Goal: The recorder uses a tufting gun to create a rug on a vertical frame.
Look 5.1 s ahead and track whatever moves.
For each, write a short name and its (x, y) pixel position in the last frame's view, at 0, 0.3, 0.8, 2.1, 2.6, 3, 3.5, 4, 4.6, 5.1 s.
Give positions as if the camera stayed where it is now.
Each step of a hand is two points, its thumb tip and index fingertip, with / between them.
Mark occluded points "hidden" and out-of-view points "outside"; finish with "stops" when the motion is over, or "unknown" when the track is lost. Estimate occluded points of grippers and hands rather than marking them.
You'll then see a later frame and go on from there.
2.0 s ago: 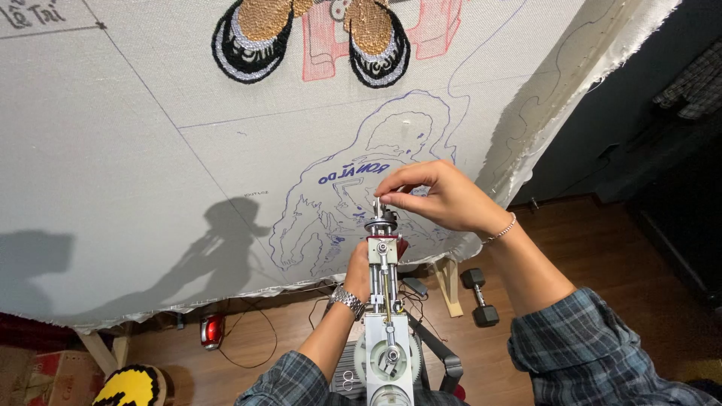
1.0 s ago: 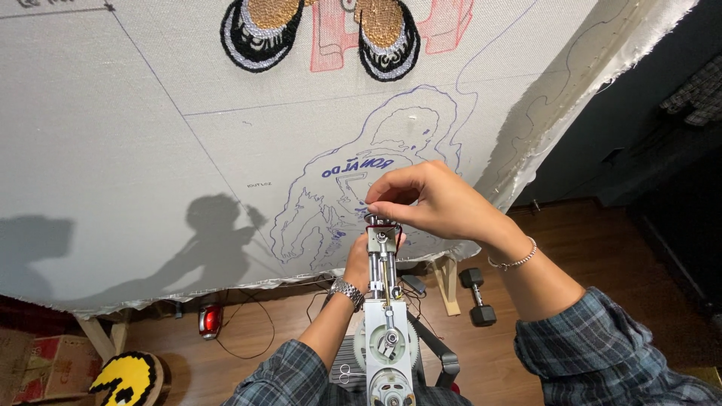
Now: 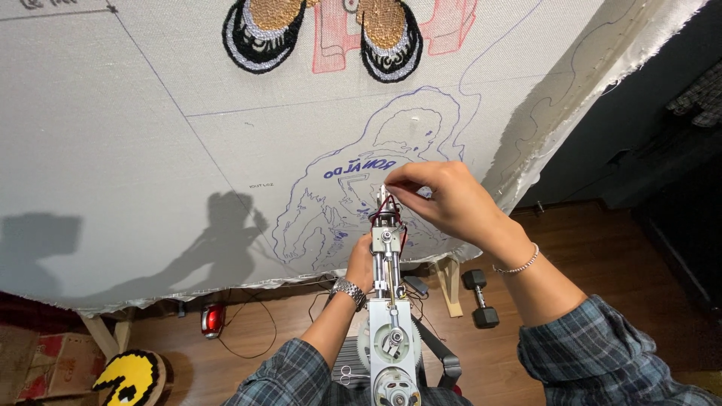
silver and blue tufting gun: (390, 318) (391, 317) (390, 316) (392, 335) (393, 330) (373, 329) (386, 324) (387, 321) (378, 314) (352, 296)
dark red yarn strand: (397, 217) (397, 216) (397, 218) (411, 208) (425, 233) (429, 233) (411, 239) (404, 237) (419, 210) (365, 238)
wire yarn threader with tassel: hidden hidden hidden (431, 233) (498, 290) (524, 317) (439, 288) (434, 278) (429, 266) (494, 195)
left hand: (378, 232)/(395, 233) (379, 233)/(400, 232) (384, 234)/(401, 232) (395, 243)/(404, 240) (393, 240)/(404, 236) (382, 241)/(387, 236) (389, 234)/(402, 235) (402, 241)/(403, 234) (379, 228)/(391, 227) (342, 221)/(357, 228)
right hand: (391, 194)/(386, 182) (390, 186)/(388, 176) (386, 187)/(384, 178) (441, 219)/(439, 222) (467, 238)/(468, 241) (516, 270)/(518, 274) (441, 235)/(436, 239) (416, 249)/(413, 255) (453, 191)/(447, 192) (528, 137)/(525, 140)

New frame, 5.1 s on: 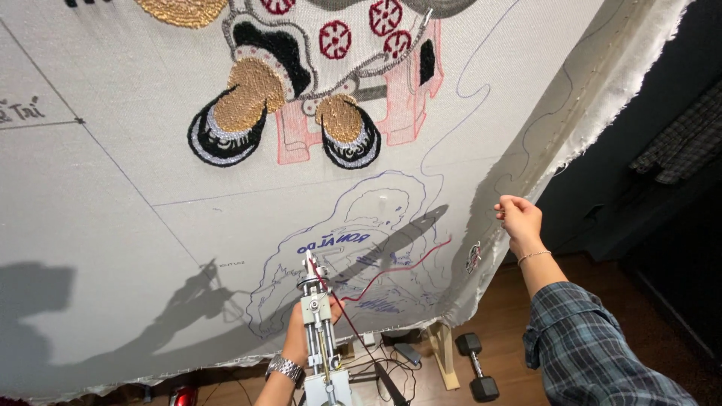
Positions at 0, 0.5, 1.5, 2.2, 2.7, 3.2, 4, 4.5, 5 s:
silver and blue tufting gun: (328, 381) (324, 358) (370, 350) (337, 270) (390, 303) (426, 332) (431, 305) (428, 299) (423, 292)
dark red yarn strand: (344, 307) (334, 299) (350, 271) (468, 244) (319, 221) (361, 235) (416, 239) (420, 231) (418, 229)
wire yarn threader with tassel: (474, 255) (452, 207) (465, 225) stops
left hand: (316, 295)/(333, 301) (341, 310)/(333, 311) (333, 302)/(329, 312) (274, 284)/(275, 303) (311, 285)/(307, 292) (355, 288)/(338, 310) (351, 275)/(339, 294) (349, 270)/(339, 290) (346, 270)/(337, 289)
right hand: (502, 197)/(499, 199) (487, 162)/(487, 163) (375, 284)/(367, 295) (564, 262)/(556, 268) (458, 252)/(445, 245) (423, 275)/(413, 272) (483, 300)/(469, 285) (497, 281)/(489, 291) (507, 283)/(497, 294)

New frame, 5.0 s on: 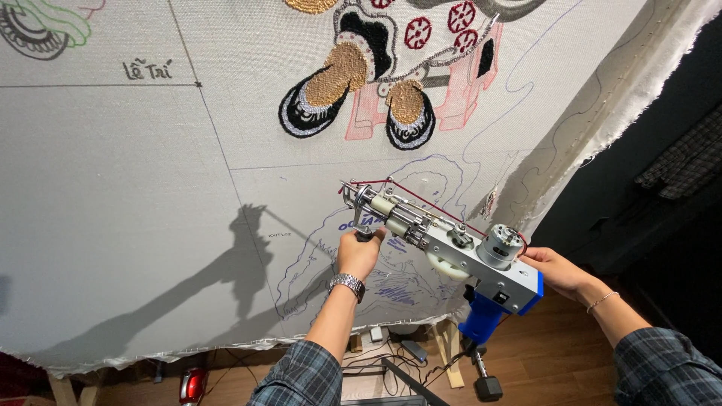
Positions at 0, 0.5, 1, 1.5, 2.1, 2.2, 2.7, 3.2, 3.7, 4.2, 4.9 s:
silver and blue tufting gun: (451, 250) (458, 249) (461, 248) (454, 232) (450, 216) (451, 214) (475, 211) (493, 187) (487, 183) stops
dark red yarn strand: (440, 209) (417, 257) (400, 284) (400, 290) (372, 169) (368, 165) (403, 256) (422, 231) (414, 226) stops
left hand: (386, 229)/(375, 246) (395, 234)/(389, 233) (402, 236)/(393, 229) (390, 227)/(388, 227) (388, 218)/(386, 219) (387, 217)/(387, 218) (411, 200)/(409, 199) (436, 165)/(436, 165) (430, 164)/(430, 165) stops
right hand: (517, 256)/(507, 267) (513, 254)/(505, 252) (481, 267)/(474, 267) (507, 284)/(500, 273) (507, 245)/(491, 252) (509, 241)/(493, 252) (505, 260)/(492, 251) (507, 228)/(501, 226) (495, 222)/(492, 220) stops

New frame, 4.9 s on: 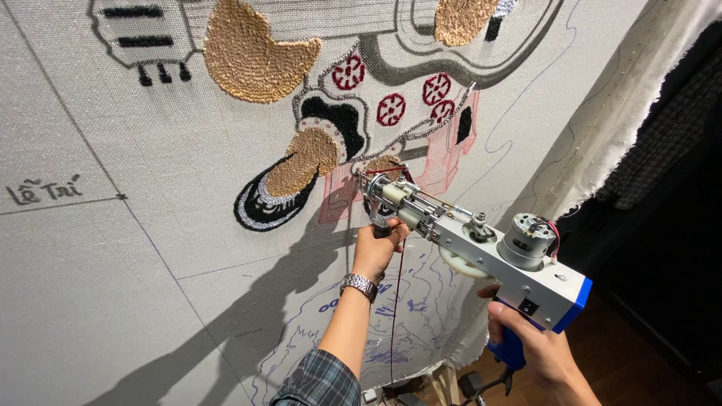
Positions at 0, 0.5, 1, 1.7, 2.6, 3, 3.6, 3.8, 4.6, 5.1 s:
silver and blue tufting gun: (470, 248) (450, 243) (432, 238) (427, 240) (424, 243) (424, 242) (421, 239) (424, 242) (468, 257) (485, 255)
dark red yarn strand: (397, 299) (391, 285) (384, 281) (384, 279) (383, 284) (383, 284) (392, 284) (364, 291) (407, 297) (408, 294)
left hand: (406, 228)/(403, 228) (395, 219)/(396, 217) (388, 213)/(386, 212) (389, 210)/(384, 211) (390, 212)/(386, 218) (388, 209)/(384, 216) (386, 211)/(381, 215) (384, 211)/(382, 214) (410, 234)/(404, 233) (420, 230)/(416, 233)
right hand: (492, 305)/(484, 297) (467, 299)/(464, 291) (441, 295)/(441, 293) (430, 292)/(436, 308) (426, 302)/(431, 311) (432, 306)/(429, 298) (429, 302)/(426, 294) (433, 304)/(428, 293) (487, 331)/(479, 310) (499, 330)/(488, 305)

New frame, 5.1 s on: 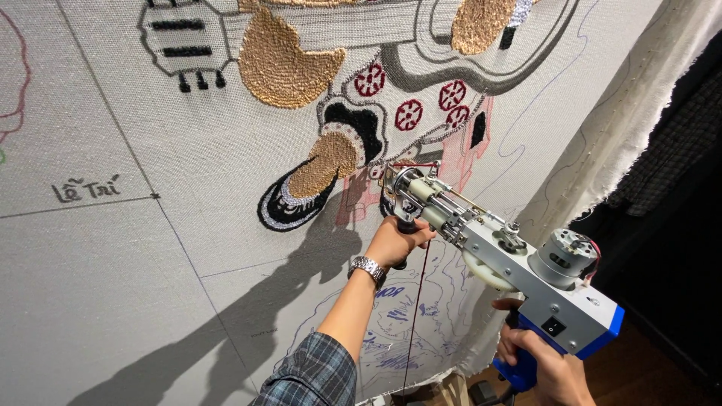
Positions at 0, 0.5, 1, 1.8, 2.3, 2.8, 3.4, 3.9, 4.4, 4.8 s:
silver and blue tufting gun: (496, 258) (484, 258) (482, 257) (450, 232) (449, 230) (454, 233) (452, 232) (450, 230) (450, 230) (460, 233)
dark red yarn strand: (420, 295) (413, 303) (412, 303) (397, 284) (397, 283) (398, 284) (398, 283) (397, 284) (399, 282) (389, 286)
left hand: (432, 233)/(427, 236) (427, 244)/(421, 249) (425, 241)/(420, 249) (410, 216)/(400, 215) (407, 215)/(401, 215) (406, 214)/(405, 216) (410, 218)/(402, 222) (409, 218)/(403, 221) (409, 215)/(400, 218) (413, 216)/(407, 218)
right hand: (511, 331)/(500, 307) (503, 331)/(492, 314) (498, 327)/(489, 310) (465, 296)/(457, 287) (460, 293)/(450, 282) (468, 294)/(458, 282) (465, 296)/(456, 285) (465, 295)/(455, 286) (465, 294)/(457, 288) (475, 299)/(464, 283)

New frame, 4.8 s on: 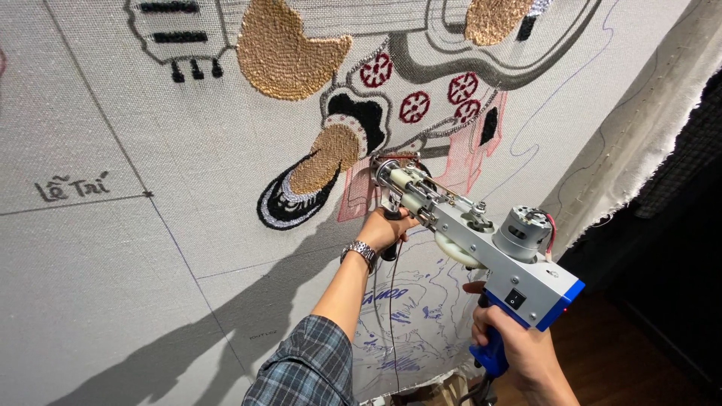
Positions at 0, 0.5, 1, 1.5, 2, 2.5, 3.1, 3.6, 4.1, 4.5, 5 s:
silver and blue tufting gun: (467, 240) (503, 257) (520, 258) (533, 266) (530, 270) (535, 276) (513, 265) (504, 260) (500, 258) (493, 251) (460, 244)
dark red yarn strand: (391, 293) (418, 303) (429, 300) (451, 294) (443, 291) (448, 304) (424, 309) (421, 308) (417, 306) (417, 302) (408, 299)
left hand: (417, 221)/(410, 222) (429, 232)/(428, 236) (449, 242)/(440, 230) (376, 178)/(364, 186) (379, 171)/(364, 179) (435, 239)/(418, 223) (442, 246)/(439, 248) (439, 245)/(432, 246) (438, 244)/(430, 246) (436, 240)/(428, 239) (424, 225)/(411, 219)
right hand: (483, 312)/(471, 294) (521, 336)/(504, 316) (545, 340)/(522, 315) (556, 344)/(537, 324) (556, 349)/(535, 330) (561, 362)/(538, 338) (545, 357)/(521, 327) (534, 345)/(511, 322) (528, 343)/(507, 321) (522, 334)/(500, 313) (488, 315)/(477, 295)

